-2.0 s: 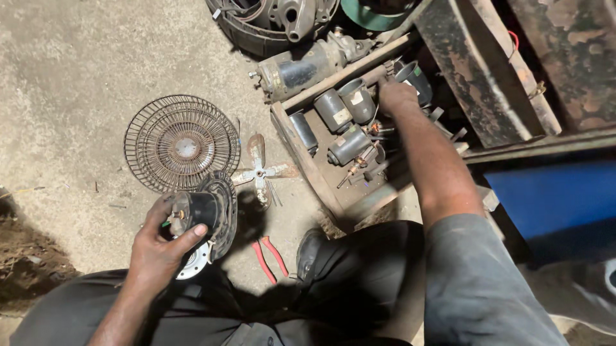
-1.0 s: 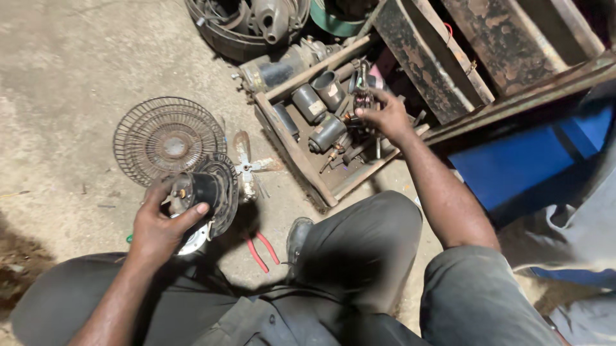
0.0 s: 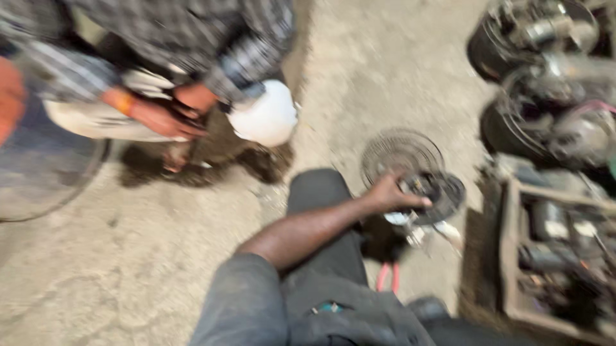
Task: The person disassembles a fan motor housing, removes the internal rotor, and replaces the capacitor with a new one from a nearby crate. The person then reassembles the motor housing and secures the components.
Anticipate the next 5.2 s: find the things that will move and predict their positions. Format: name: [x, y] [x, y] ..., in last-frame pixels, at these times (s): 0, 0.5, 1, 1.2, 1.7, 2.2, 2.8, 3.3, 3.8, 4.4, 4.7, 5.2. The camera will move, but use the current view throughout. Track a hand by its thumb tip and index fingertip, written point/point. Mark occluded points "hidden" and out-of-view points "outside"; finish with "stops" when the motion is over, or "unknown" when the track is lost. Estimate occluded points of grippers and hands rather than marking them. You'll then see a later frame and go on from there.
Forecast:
black fan motor housing with round flange: [429, 195] [425, 191] [427, 218] [425, 229] [393, 232] [398, 233] [427, 225] [434, 203] [431, 173] [440, 149] [429, 156] [435, 188]
silver perforated motor end cap: [398, 217] [391, 214] [391, 224] [391, 228] [449, 212] [437, 206] [417, 214] [399, 221] [403, 195] [417, 181] [404, 186] [404, 206]
drawer of spare motor parts: [563, 255] [563, 255] [563, 255] [563, 255] [563, 255] [563, 255] [563, 255] [563, 255] [591, 258] outside outside outside
left hand: [428, 205]/[421, 173] [423, 206]/[415, 169] [418, 231]/[430, 194] [413, 227]/[426, 195] [472, 203]/[473, 202] [463, 194]/[461, 193] [425, 244]/[437, 200] [431, 220]/[431, 179] [432, 183]/[425, 153] [441, 164]/[432, 130] [431, 171]/[422, 137] [434, 206]/[431, 160]
right hand: [570, 238]/[600, 233] [609, 248]/outside [448, 231]/[439, 215] [449, 234]/[439, 222] [410, 235]/[404, 230] [416, 238]/[412, 232] [445, 236]/[439, 223] [455, 255]/[446, 246] [497, 267]/[497, 251] outside/[612, 284] outside [468, 212]/[464, 200]

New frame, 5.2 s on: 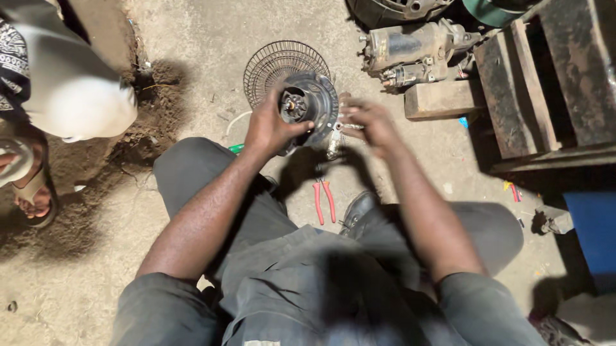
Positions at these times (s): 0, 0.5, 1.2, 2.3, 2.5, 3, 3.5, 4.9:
black fan motor housing with round flange: [304, 108] [317, 126] [334, 137] [325, 138] [327, 140] [326, 139] [322, 142] [338, 139]
silver perforated motor end cap: [284, 142] [294, 162] [281, 128] [287, 117] [306, 128] [300, 128] [301, 136] [317, 147]
left hand: [312, 127]/[286, 80] [319, 139]/[301, 101] [273, 125]/[278, 103] [293, 125]/[290, 106] [311, 139]/[309, 113] [304, 145]/[300, 120] [305, 163]/[307, 117] [322, 171]/[318, 124]
right hand: [356, 111]/[351, 101] [331, 133]/[323, 124] [351, 133]/[336, 125] [343, 134]/[335, 126] [343, 134]/[334, 125] [345, 134]/[336, 125] [343, 137]/[335, 128] [327, 154]/[332, 133]

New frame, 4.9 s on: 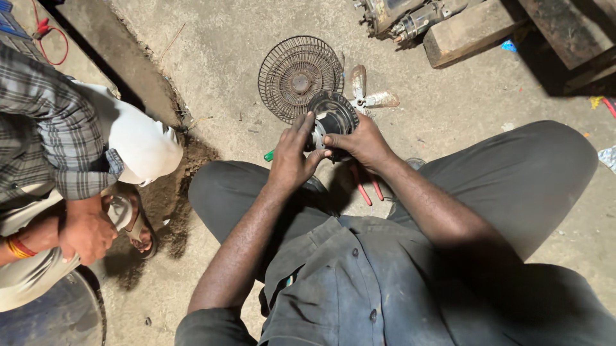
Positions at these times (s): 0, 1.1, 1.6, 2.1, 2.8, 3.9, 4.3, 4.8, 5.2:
black fan motor housing with round flange: [333, 120] [345, 98] [344, 92] [342, 94] [345, 95] [416, 35] [422, 33] [412, 38] [398, 48]
silver perforated motor end cap: [317, 135] [344, 116] [351, 113] [347, 112] [348, 114] [412, 33] [418, 38] [413, 45] [400, 56]
left hand: [330, 156]/[309, 113] [359, 140]/[322, 99] [360, 142]/[328, 82] [358, 136]/[321, 86] [358, 139]/[328, 90] [351, 109]/[352, 105] [349, 100]/[350, 107] [309, 83]/[303, 78] [219, 26]/[193, 14]
right hand: [324, 139]/[326, 116] [372, 117]/[352, 84] [383, 106]/[349, 92] [381, 85]/[347, 83] [379, 86]/[347, 86] [427, 41]/[430, 26] [460, 5]/[426, 8] [460, 17]/[426, 16] [446, 31]/[416, 21]

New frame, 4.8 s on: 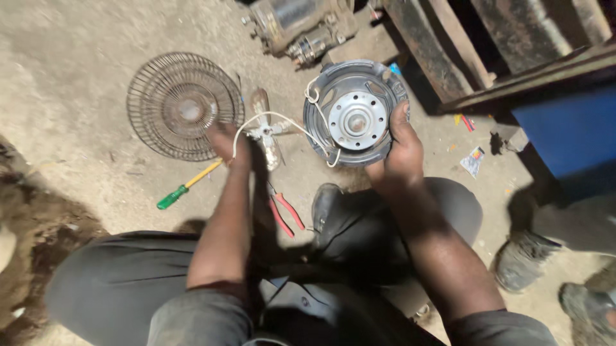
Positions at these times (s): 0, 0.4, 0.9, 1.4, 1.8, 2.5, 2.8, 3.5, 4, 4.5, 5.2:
black fan motor housing with round flange: [355, 113] [342, 124] [348, 126] [346, 129] [345, 132] [325, 146] [277, 129] [320, 143] [322, 144] [319, 150] [320, 151]
silver perforated motor end cap: [357, 121] [345, 132] [353, 136] [349, 138] [335, 135] [295, 136] hidden hidden hidden hidden hidden
long thin motor bolts: hidden [113, 107] [353, 205] [372, 199] hidden hidden hidden hidden hidden hidden hidden
left hand: [226, 124]/[217, 117] [91, 129]/[30, 117] [349, 209]/[342, 214] [362, 214]/[374, 210] [353, 197]/[357, 196] [315, 154]/[258, 116] [240, 127]/[252, 109] [282, 129]/[299, 116] [281, 126]/[291, 120] [284, 125]/[295, 121] [287, 131]/[297, 126]
right hand: [406, 103]/[367, 89] [394, 117]/[358, 96] [403, 118]/[359, 105] [402, 122]/[363, 107] [396, 126]/[357, 111] [373, 151]/[334, 132] [348, 158]/[351, 121] [361, 139]/[337, 122] [348, 161]/[343, 128] [342, 165]/[334, 135] [336, 161]/[329, 133]

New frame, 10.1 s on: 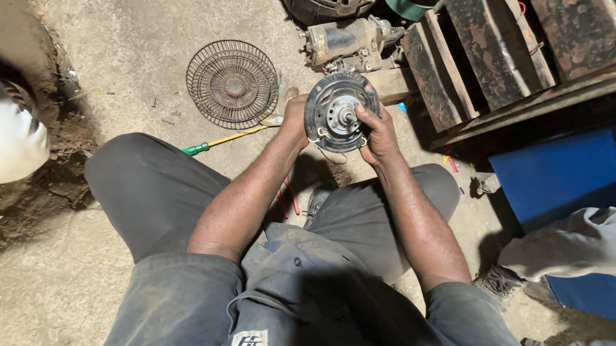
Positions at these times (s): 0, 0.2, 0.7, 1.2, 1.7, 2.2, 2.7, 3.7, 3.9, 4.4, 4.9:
black fan motor housing with round flange: [342, 112] [341, 113] [344, 112] [343, 112] [344, 112] [345, 113] [344, 113] [345, 114] [346, 114] [352, 106] [279, 84]
left hand: [322, 100]/[327, 101] [323, 99]/[329, 99] [324, 99]/[331, 99] [327, 98]/[332, 98] [325, 98]/[332, 97] [326, 102]/[330, 102] [327, 100]/[332, 101] [326, 103]/[331, 105] [327, 102]/[331, 105] [330, 95]/[344, 89] [255, 71]/[260, 59]
right hand: [359, 107]/[355, 96] [359, 108]/[355, 95] [361, 108]/[357, 96] [362, 108]/[358, 95] [363, 108]/[359, 95] [364, 109]/[360, 95] [362, 109]/[358, 96] [363, 110]/[358, 95] [364, 110]/[359, 94] [372, 101]/[364, 89] [331, 137]/[327, 138]

